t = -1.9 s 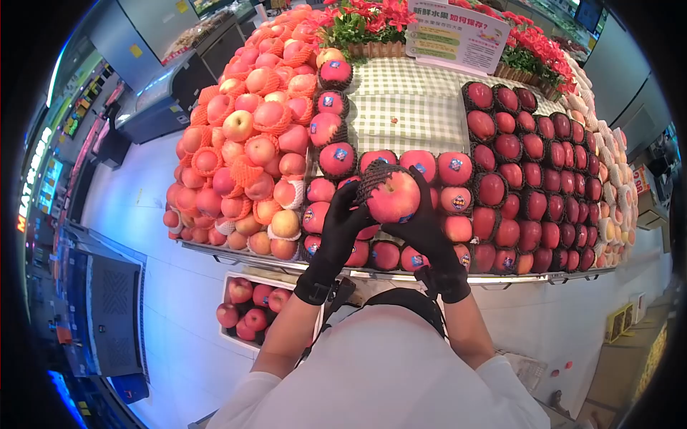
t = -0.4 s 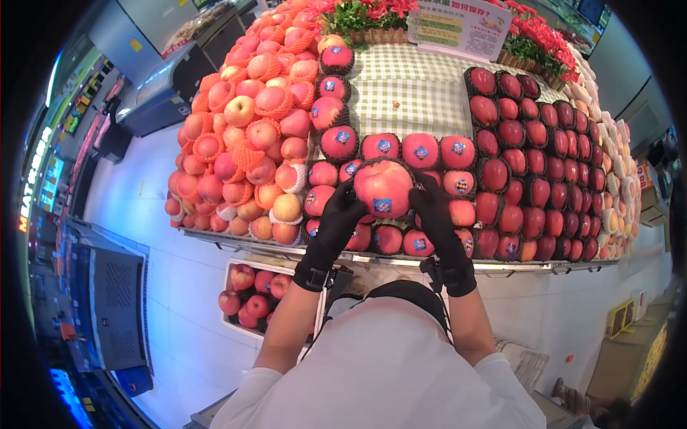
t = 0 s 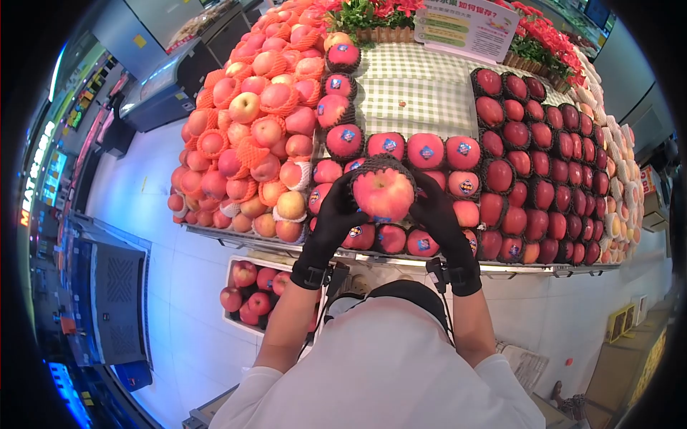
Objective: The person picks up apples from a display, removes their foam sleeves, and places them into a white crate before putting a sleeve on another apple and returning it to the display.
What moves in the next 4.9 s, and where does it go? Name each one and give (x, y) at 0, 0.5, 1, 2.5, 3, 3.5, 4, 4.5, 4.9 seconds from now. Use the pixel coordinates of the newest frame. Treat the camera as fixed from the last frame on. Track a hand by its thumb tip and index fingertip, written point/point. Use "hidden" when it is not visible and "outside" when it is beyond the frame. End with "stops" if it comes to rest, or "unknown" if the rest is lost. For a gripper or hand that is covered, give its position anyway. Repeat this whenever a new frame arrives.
large red apple: (383, 193) (380, 189) (390, 180) (383, 172) (383, 174) (390, 177) (394, 181) (389, 186) (398, 191)
black foam net sleeve: (383, 164) (407, 188) (395, 207) (418, 179) (407, 194) (416, 194) (419, 198) (426, 180) (434, 183)
left hand: (368, 214)/(357, 174) (366, 203)/(366, 190) (378, 209)/(376, 185) (367, 185)/(366, 170) (372, 197)/(373, 174) (373, 188)/(377, 175) (373, 183)/(387, 181) (391, 203)/(383, 171) (412, 225)/(390, 164)
right hand: (408, 204)/(409, 173) (407, 195)/(413, 170) (415, 187)/(409, 171) (417, 180)/(419, 159) (412, 182)/(403, 170) (422, 174)/(415, 162) (424, 176)/(420, 165) (418, 191)/(424, 164) (428, 199)/(433, 166)

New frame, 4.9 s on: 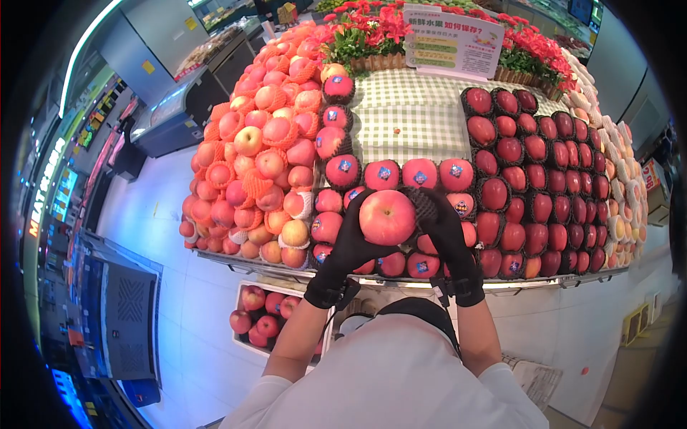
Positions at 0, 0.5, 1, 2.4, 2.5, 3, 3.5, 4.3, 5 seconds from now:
large red apple: (386, 217) (400, 224) (411, 234) (351, 279) (342, 284) (295, 310) (249, 338) (248, 352) (262, 325)
black foam net sleeve: (423, 207) (436, 218) (453, 225) (367, 268) (358, 276) (323, 293) (289, 315) (248, 331) hidden
left hand: (401, 248)/(378, 192) (414, 253)/(389, 197) (436, 260)/(401, 209) (364, 307)/(329, 265) (353, 311)/(317, 270) (304, 330)/(272, 303) (258, 346)/(234, 333) (257, 357)/(234, 346) (268, 331)/(251, 318)
right hand: (418, 222)/(421, 190) (432, 230)/(429, 205) (443, 237)/(439, 211) (377, 262)/(376, 256) (373, 265)/(372, 259) (350, 275)/(356, 270) (312, 302)/(318, 301) (288, 320)/(294, 321) (310, 315)/(312, 314)

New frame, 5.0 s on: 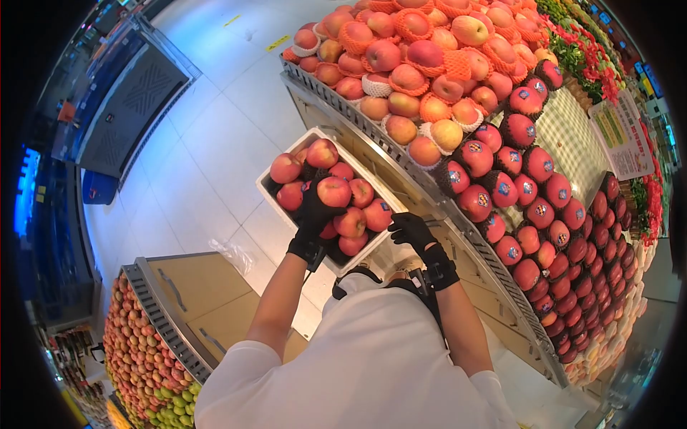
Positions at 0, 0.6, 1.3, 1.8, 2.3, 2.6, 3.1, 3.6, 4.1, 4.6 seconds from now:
left hand: (351, 205)/(338, 178) (349, 194)/(344, 177) (311, 188)/(304, 182) (362, 181)/(353, 169) (429, 193)/(428, 179) (462, 197)/(462, 185) (505, 211)/(505, 203) (516, 203)/(517, 194) (505, 195)/(507, 188) (499, 194)/(501, 187)
right hand: (395, 218)/(391, 218) (404, 217)/(398, 217) (459, 224)/(454, 230) (510, 227)/(502, 226) (534, 248)/(532, 241) (546, 255)/(545, 249) (557, 263)/(553, 267) (559, 265)/(560, 260) (572, 242)/(588, 234) (565, 218)/(583, 197)

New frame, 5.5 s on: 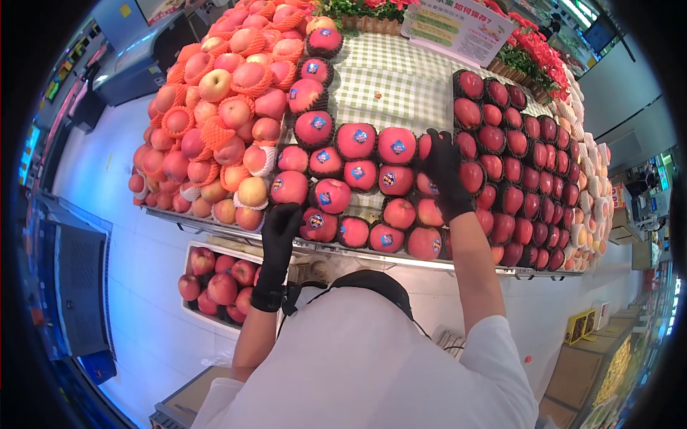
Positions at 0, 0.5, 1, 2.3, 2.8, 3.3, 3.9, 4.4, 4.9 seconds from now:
red-yellow apple with blue sticker: (430, 147) (438, 142) (444, 171) (382, 176) (383, 178) (380, 177) (374, 173) (383, 175) (393, 174)
black foam net sleeve: (425, 162) (431, 157) (428, 168) (381, 204) (382, 159) (380, 157) (374, 201) (362, 191) (413, 172)
left hand: (299, 217)/(296, 207) (299, 215)/(297, 205) (326, 208)/(325, 194) (358, 180)/(361, 173) (379, 211)/(363, 154) (371, 203)/(357, 155) (360, 191)/(358, 165) (368, 203)/(360, 165) (381, 205)/(362, 161)
right hand: (422, 164)/(430, 135) (431, 156)/(443, 125) (428, 183)/(462, 150) (393, 191)/(408, 163) (396, 207)/(410, 162) (398, 199)/(412, 159) (396, 186)/(401, 165) (397, 193)/(391, 178) (397, 184)/(413, 162)

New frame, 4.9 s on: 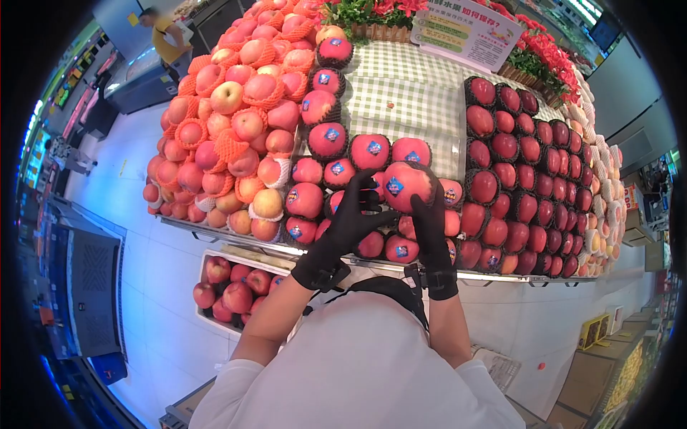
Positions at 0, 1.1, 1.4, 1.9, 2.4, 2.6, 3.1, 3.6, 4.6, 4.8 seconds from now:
red-yellow apple with blue sticker: (407, 187) (410, 192) (402, 187) (390, 185) (395, 190) (397, 190) (396, 190) (378, 192) (406, 208) (416, 217)
black foam net sleeve: (427, 184) (433, 180) (433, 183) (423, 180) (429, 184) (431, 185) (431, 184) (425, 192) (432, 210) (444, 214)
left hand: (395, 219)/(376, 174) (388, 208)/(378, 179) (388, 201)/(376, 177) (396, 214)/(370, 170) (399, 224)/(378, 172) (399, 224)/(380, 173) (405, 226)/(379, 173) (360, 184)/(383, 185) (419, 236)/(394, 182) (428, 246)/(404, 192)
right hand: (411, 197)/(426, 174) (437, 190)/(422, 175) (423, 188)/(431, 173) (412, 193)/(420, 170) (411, 204)/(424, 173) (413, 204)/(428, 175) (413, 207)/(427, 176) (426, 201)/(429, 184) (432, 213)/(430, 197) (441, 217)/(434, 200)

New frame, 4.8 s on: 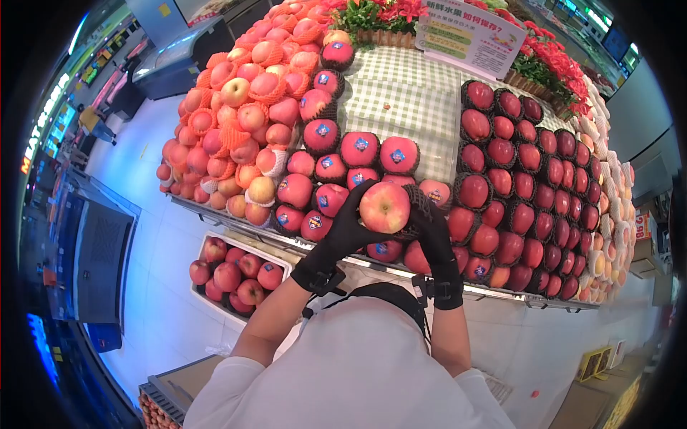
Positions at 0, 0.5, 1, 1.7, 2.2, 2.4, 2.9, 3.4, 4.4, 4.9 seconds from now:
red-yellow apple with blue sticker: (384, 208) (375, 227) (340, 241) (270, 274) (232, 302) (208, 311) (211, 303) stops
black foam net sleeve: (416, 209) (406, 219) (369, 225) (287, 262) (270, 289) (269, 291) (268, 298) (270, 292) (217, 294) (201, 273)
left hand: (393, 237)/(376, 183) (387, 256)/(365, 204) (352, 268)/(329, 216) (279, 294)/(261, 259) (244, 316)/(219, 289) (219, 319)/(200, 299) (221, 305)/(203, 300) (221, 310)/(204, 306) (212, 293)/(206, 282) (201, 278)/(199, 273)
right hand: (411, 211)/(408, 195) (402, 223)/(398, 205) (365, 233)/(364, 215) (280, 267)/(283, 249) (271, 285)/(271, 276) (271, 285)/(272, 278) (267, 289)/(268, 283) (272, 283)/(273, 279) (244, 298)/(247, 289) (263, 297)/(264, 290)

